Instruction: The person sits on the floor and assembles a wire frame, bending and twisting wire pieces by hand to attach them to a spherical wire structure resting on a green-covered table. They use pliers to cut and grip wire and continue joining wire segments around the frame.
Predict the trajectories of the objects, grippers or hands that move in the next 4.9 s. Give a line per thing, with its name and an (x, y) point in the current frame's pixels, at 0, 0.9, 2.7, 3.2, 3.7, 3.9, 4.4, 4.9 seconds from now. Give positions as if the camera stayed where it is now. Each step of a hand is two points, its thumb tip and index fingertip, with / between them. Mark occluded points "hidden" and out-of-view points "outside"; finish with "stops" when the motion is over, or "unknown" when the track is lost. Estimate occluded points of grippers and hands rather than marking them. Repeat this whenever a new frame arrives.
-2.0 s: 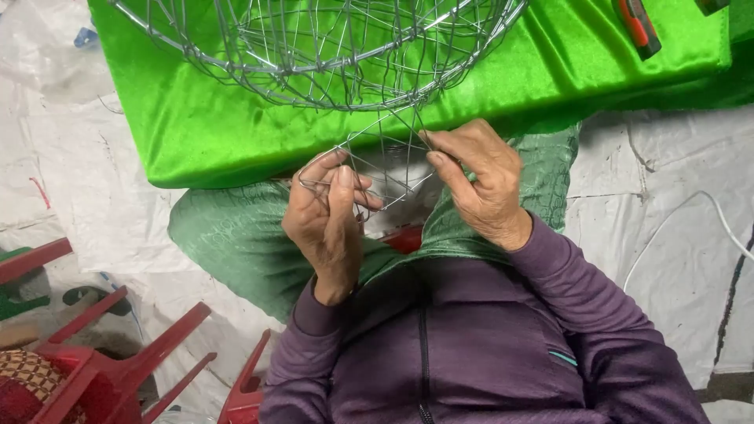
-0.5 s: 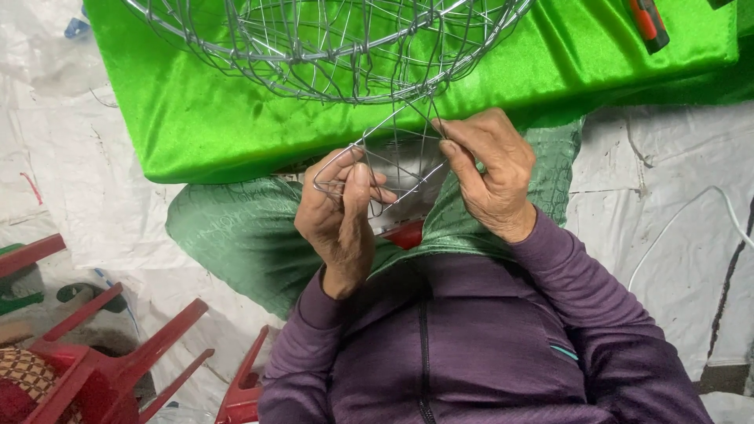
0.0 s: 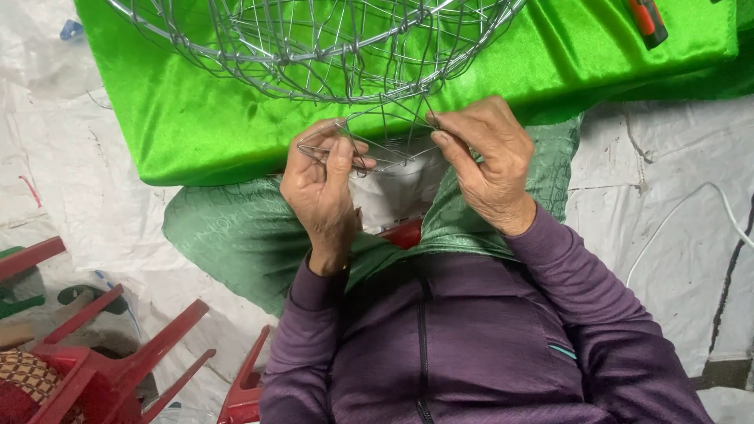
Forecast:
small wire mesh panel: (375, 134) (375, 108) (362, 92) (350, 82) (354, 94) (351, 101) (358, 110) (394, 137)
left hand: (343, 134)/(336, 116) (340, 116)/(306, 102) (353, 111)/(311, 83) (342, 96)/(304, 79) (351, 132)/(332, 113) (350, 144)/(329, 126) (353, 144)/(335, 128) (377, 155)/(361, 133)
right hand: (436, 128)/(435, 115) (432, 105)/(436, 95) unknown

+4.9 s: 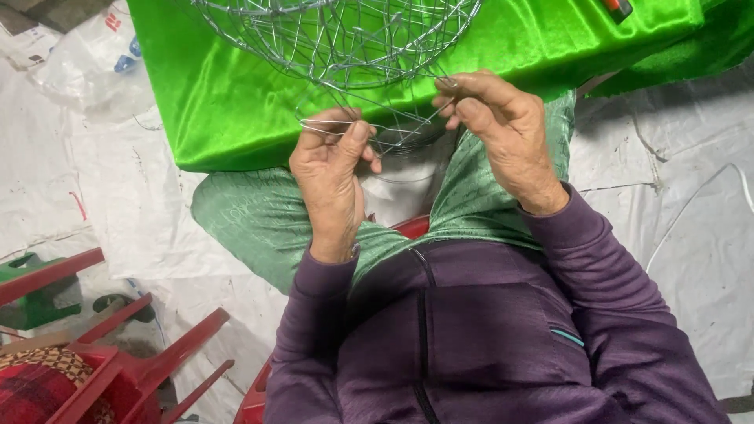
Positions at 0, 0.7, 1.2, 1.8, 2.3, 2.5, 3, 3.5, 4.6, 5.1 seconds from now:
small wire mesh panel: (377, 114) (394, 130) (368, 129) (363, 134) (380, 116) (364, 102) (359, 76) (361, 72) (354, 70) (353, 77)
left hand: (362, 130)/(348, 112) (363, 141)/(362, 122) (302, 122)/(324, 112) (289, 125)/(313, 126) (330, 122)/(326, 98) (332, 120)/(320, 102) (320, 93)/(314, 83) (330, 90)/(314, 73) (322, 94)/(317, 78) (323, 99)/(319, 85)
right hand: (459, 107)/(449, 83) (454, 106)/(442, 88) (414, 133)/(409, 109) (409, 138)/(402, 120) (432, 113)/(430, 88) (413, 100)/(415, 81) (404, 79)/(408, 76) (404, 74)/(407, 77) (401, 57)/(404, 46) (399, 68)/(402, 51)

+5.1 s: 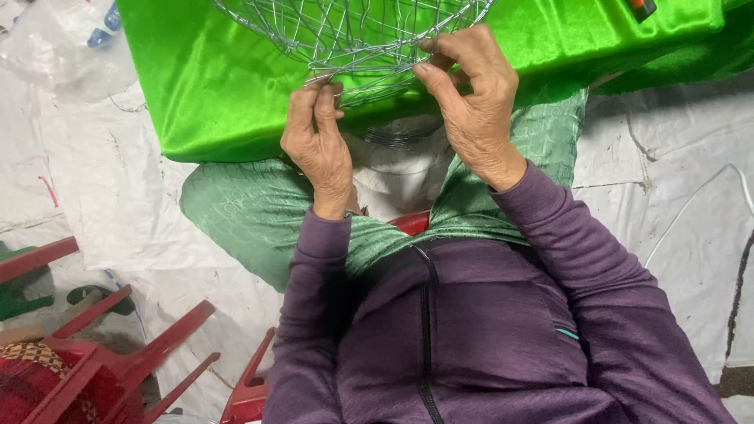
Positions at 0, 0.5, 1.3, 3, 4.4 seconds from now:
small wire mesh panel: (368, 71) (373, 64) (370, 61) (375, 57) (374, 71)
red and black pliers: (641, 7) (641, 7) (641, 7) (682, 12) (472, 111)
left hand: (333, 93)/(330, 78) (339, 88)/(327, 66) (333, 77)/(316, 60) (339, 70)/(332, 56) (337, 80)/(331, 68)
right hand: (417, 64)/(423, 46) (428, 55)/(430, 47) (429, 59)/(428, 50) outside (470, 156)/(474, 97)

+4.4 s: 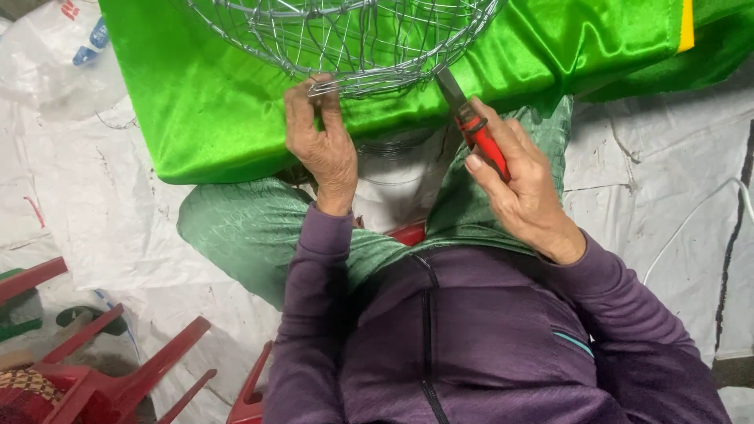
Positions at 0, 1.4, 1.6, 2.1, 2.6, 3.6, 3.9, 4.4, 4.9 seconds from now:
red and black pliers: (470, 118) (472, 109) (472, 109) (472, 99) (485, 108) (468, 122) (460, 121) (446, 127) (511, 132)
right hand: (468, 161)/(471, 104) (465, 139)/(474, 86) (469, 142)/(477, 88) (484, 123)/(479, 74) (476, 147)/(478, 87) (468, 166)/(472, 108) (461, 159)/(463, 108) (460, 161)/(452, 138) (503, 193)/(474, 156)

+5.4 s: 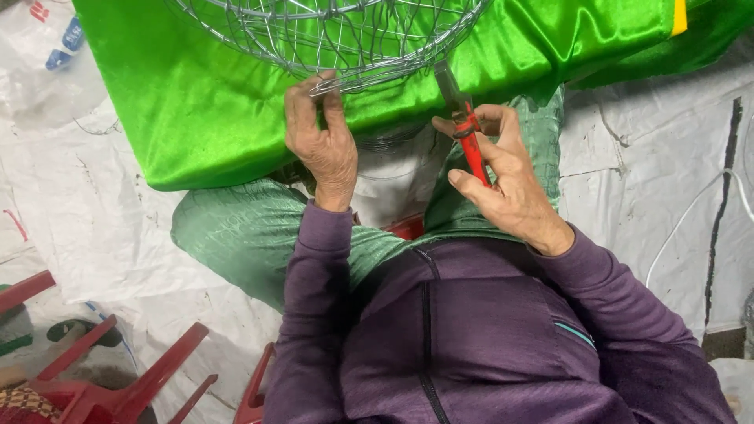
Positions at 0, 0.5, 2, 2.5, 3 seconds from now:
red and black pliers: (464, 124) (447, 136) (442, 111) (450, 96) (463, 100)
right hand: (453, 177)/(440, 124) (454, 198)/(414, 159) (429, 177)/(399, 132) (439, 175)/(400, 138) (447, 174)/(408, 150)

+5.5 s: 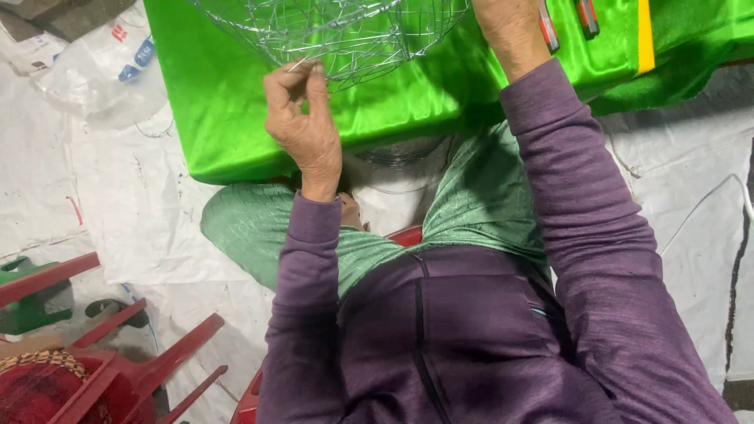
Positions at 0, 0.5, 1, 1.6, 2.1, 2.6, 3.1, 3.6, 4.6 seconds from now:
round wire basket frame: (336, 21) (340, 17) (345, 86) (354, 101) (348, 39) (347, 6) (330, 60) (359, 71) (409, 91)
small wire mesh panel: (348, 59) (320, 48) (322, 132) (350, 141) (349, 123) (345, 106) (320, 103) (343, 105) (387, 110)
left hand: (323, 71)/(311, 68) (280, 49)/(259, 57) (276, 144)/(253, 143) (310, 153)/(283, 151) (290, 126)/(262, 128) (312, 111)/(298, 120) (300, 120)/(287, 109) (198, 234)/(173, 228) (297, 238)/(292, 231)

